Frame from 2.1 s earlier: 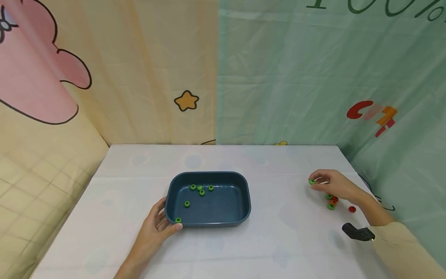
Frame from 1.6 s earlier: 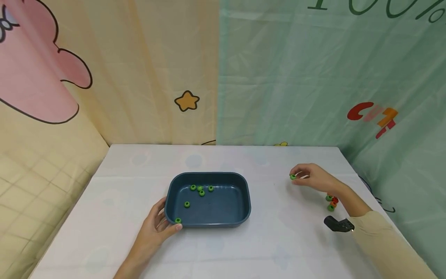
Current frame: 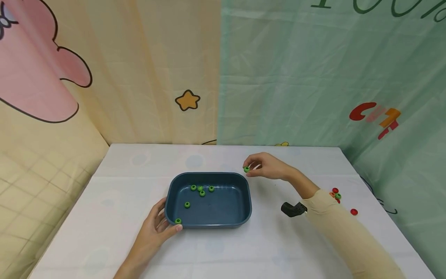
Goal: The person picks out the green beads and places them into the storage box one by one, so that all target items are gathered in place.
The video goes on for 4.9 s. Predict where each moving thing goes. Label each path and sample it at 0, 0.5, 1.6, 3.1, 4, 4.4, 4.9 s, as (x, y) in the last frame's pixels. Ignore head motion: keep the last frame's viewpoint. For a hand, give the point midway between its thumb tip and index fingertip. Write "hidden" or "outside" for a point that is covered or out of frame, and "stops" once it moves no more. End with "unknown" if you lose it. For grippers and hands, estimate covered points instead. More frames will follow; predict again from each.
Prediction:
green bead: (247, 169) (229, 170) (178, 204) stops
right hand: (244, 173) (226, 174) (209, 172) (240, 170) (271, 170) (289, 172) (313, 177)

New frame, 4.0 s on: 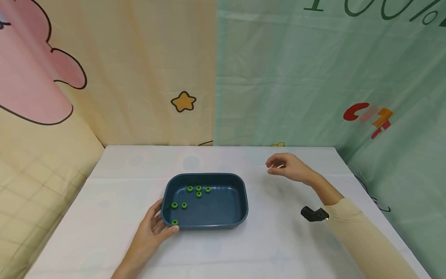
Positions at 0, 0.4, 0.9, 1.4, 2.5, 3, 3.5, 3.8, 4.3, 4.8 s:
green bead: (333, 195) (333, 195) (333, 195) (333, 195) (333, 196) (333, 196) (326, 186) (315, 183) (298, 177) (280, 175)
right hand: (267, 170) (284, 172) (308, 176) (323, 181) (332, 198) (332, 197) (322, 189) (313, 185) (295, 181) (278, 177)

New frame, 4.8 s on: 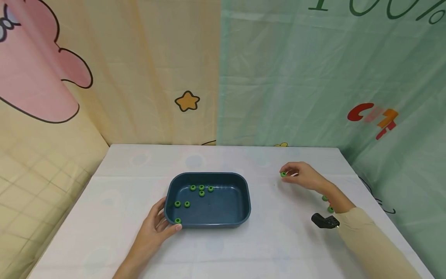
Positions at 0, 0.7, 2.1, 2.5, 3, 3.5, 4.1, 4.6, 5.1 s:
green bead: (283, 174) (254, 170) (209, 172) (210, 199) stops
right hand: (281, 177) (252, 174) (206, 177) (202, 176) (212, 175) (226, 173) (242, 172) (258, 174) (270, 175)

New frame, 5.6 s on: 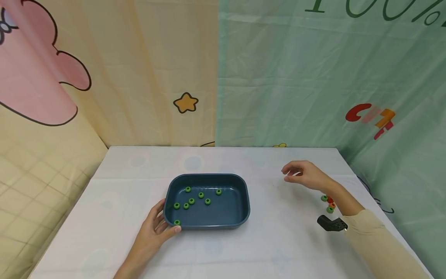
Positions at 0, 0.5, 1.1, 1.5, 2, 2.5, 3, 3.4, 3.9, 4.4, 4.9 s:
green bead: (330, 209) (330, 209) (330, 209) (330, 209) (330, 209) (329, 209) (330, 207) (331, 204) (324, 195) (311, 188) (297, 184)
right hand: (282, 177) (298, 179) (322, 191) (330, 200) (331, 206) (327, 211) (328, 210) (330, 206) (323, 198) (308, 191) (294, 186)

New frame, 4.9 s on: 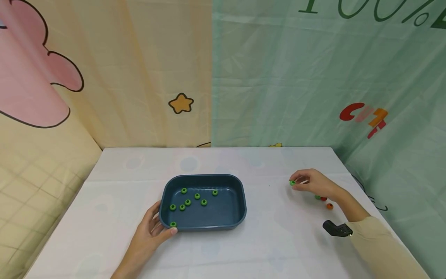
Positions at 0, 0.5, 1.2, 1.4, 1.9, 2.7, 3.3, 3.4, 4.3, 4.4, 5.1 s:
green bead: (293, 183) (279, 179) (260, 176) (253, 175) (235, 173) (209, 175) (204, 194) stops
right hand: (290, 186) (278, 181) (258, 179) (251, 178) (232, 176) (206, 178) (206, 176) (208, 176) (229, 174) (233, 174) (263, 174)

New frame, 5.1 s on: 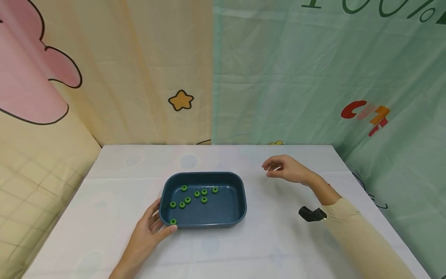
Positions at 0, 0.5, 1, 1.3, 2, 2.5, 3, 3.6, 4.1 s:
green bead: (318, 194) (318, 194) (318, 194) (318, 194) (318, 194) (318, 194) (318, 192) (311, 184) (301, 180)
right hand: (263, 172) (291, 173) (310, 177) (317, 182) (319, 193) (317, 196) (316, 195) (309, 188) (299, 182)

